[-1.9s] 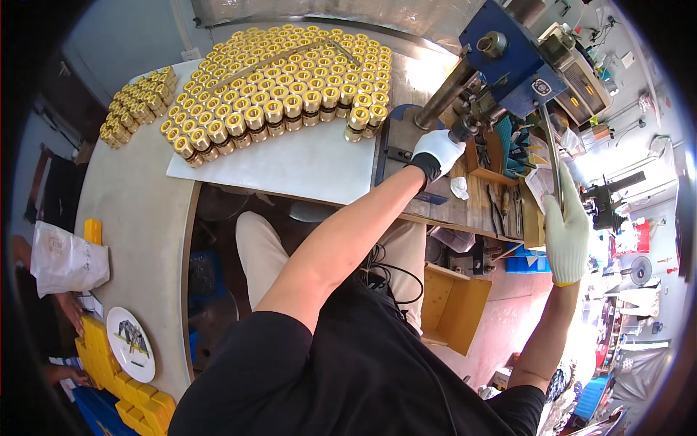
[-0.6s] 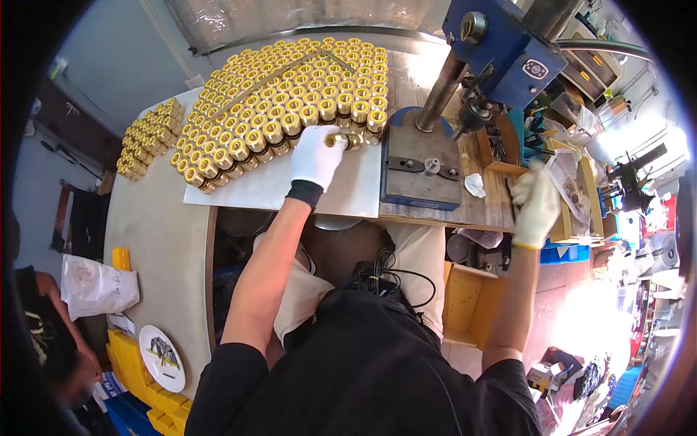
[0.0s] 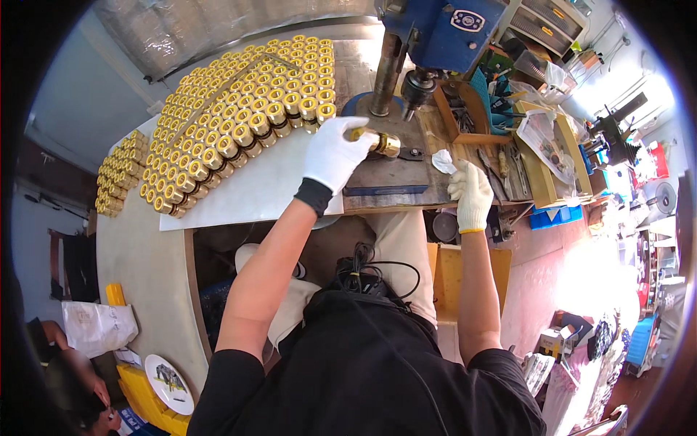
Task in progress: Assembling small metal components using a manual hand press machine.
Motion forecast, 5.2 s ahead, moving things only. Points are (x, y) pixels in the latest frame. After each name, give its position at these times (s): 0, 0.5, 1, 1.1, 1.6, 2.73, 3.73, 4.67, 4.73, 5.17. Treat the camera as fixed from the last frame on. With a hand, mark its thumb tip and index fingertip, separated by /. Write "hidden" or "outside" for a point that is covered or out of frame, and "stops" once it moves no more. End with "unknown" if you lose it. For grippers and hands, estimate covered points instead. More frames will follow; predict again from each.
steel press lever: outside outside (558, 15) (568, 78) (509, 103) (573, 3) outside hidden hidden hidden
brass coupling: (376, 142) (389, 139) (389, 139) (389, 139) (389, 139) (389, 139) (396, 144) (271, 185) stops
brass coupling: (326, 116) (326, 116) (326, 116) (326, 116) (326, 116) (326, 103) (246, 200) (375, 142) (381, 138) (390, 140)
left hand: (372, 136)/(361, 121) (360, 205)/(350, 182) (345, 248)/(348, 245) (363, 249)/(366, 247) (583, 259)/(568, 224) (331, 128)/(336, 113) (236, 208)/(232, 195) (373, 140)/(362, 123) (385, 134)/(372, 111) (361, 207)/(344, 173)
right hand: (471, 165)/(460, 163) (494, 148)/(488, 142) unknown

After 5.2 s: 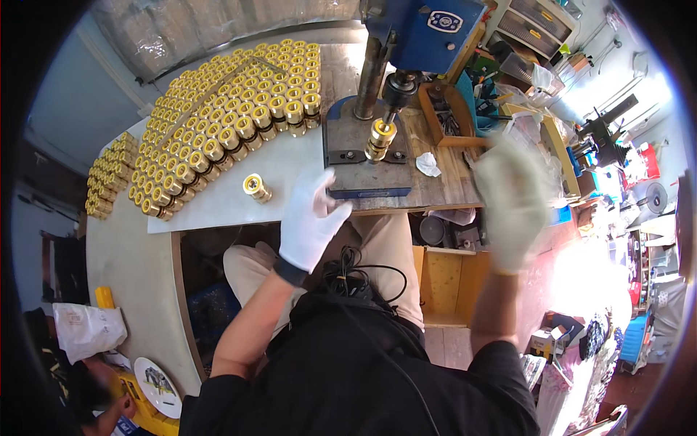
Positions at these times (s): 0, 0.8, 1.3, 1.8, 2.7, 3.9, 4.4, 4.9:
steel press lever: hidden (500, 104) (481, 102) (509, 63) outside outside outside (535, 48)
brass coupling: (379, 141) (379, 141) (379, 141) (379, 141) (387, 141) (260, 186) stops
brass coupling: (216, 155) (216, 155) (216, 155) (223, 148) (229, 175) (363, 147) (384, 143) (384, 143)
left hand: (349, 209)/(333, 175) (533, 273)/(545, 226) (526, 259)/(533, 210) (234, 153)/(218, 139) (227, 180)/(214, 174) (361, 148)/(349, 135) (372, 194)/(356, 159) (363, 244)/(359, 219)
right hand: (491, 169)/(502, 143) (517, 177)/(527, 133) (492, 146)/(501, 121) unknown

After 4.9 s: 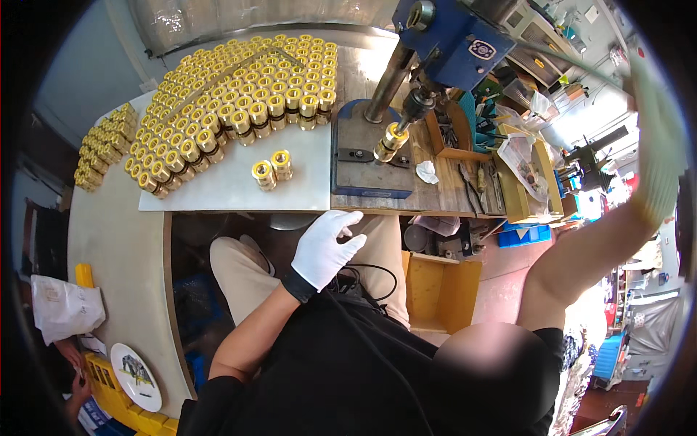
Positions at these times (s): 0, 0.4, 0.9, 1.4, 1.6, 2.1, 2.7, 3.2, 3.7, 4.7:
steel press lever: (541, 76) (515, 116) (486, 123) (567, 91) (572, 35) (572, 35) (572, 35) (572, 35) (574, 43) (577, 59)
brass coupling: (390, 143) (390, 143) (390, 143) (390, 143) (390, 143) (390, 142) (303, 189) (287, 181) stops
brass coupling: (243, 126) (243, 126) (243, 126) (241, 124) (243, 121) (241, 144) (244, 152) (258, 148) (368, 146) (395, 144)
left hand: (360, 240)/(357, 216) (559, 275)/(566, 233) (525, 256)/(516, 220) (258, 134)/(245, 117) (254, 127)/(242, 111) (241, 148)/(229, 137) (238, 161)/(225, 152) (247, 159)/(232, 144) (367, 146)/(355, 130) (370, 246)/(367, 223)

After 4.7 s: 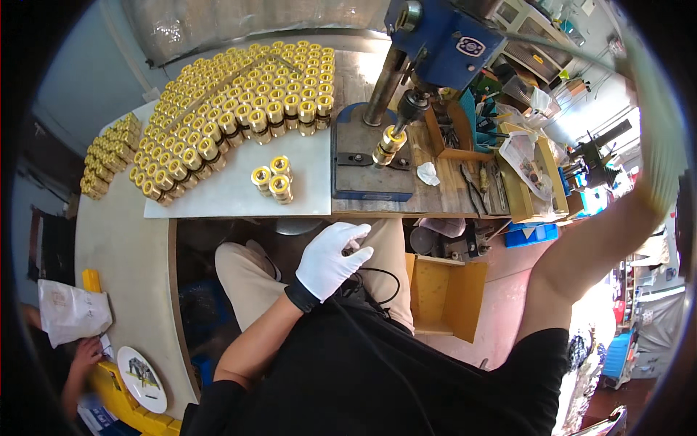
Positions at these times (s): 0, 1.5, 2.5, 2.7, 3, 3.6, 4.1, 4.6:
steel press lever: (566, 48) (562, 45) (553, 20) (553, 20) (553, 20) hidden hidden hidden
brass coupling: (389, 145) (389, 145) (372, 162) (313, 179) (299, 177) (295, 177) (291, 175) (297, 182)
brass coupling: (210, 154) (207, 150) (220, 174) (225, 171) (247, 158) (376, 142) (383, 146) (383, 146)
left hand: (368, 250)/(364, 227) (220, 155)/(201, 144) (213, 180)/(203, 172) (216, 179)/(207, 169) (232, 169)/(222, 155) (384, 140)/(373, 122) (302, 184)/(282, 157) (307, 192)/(291, 178)

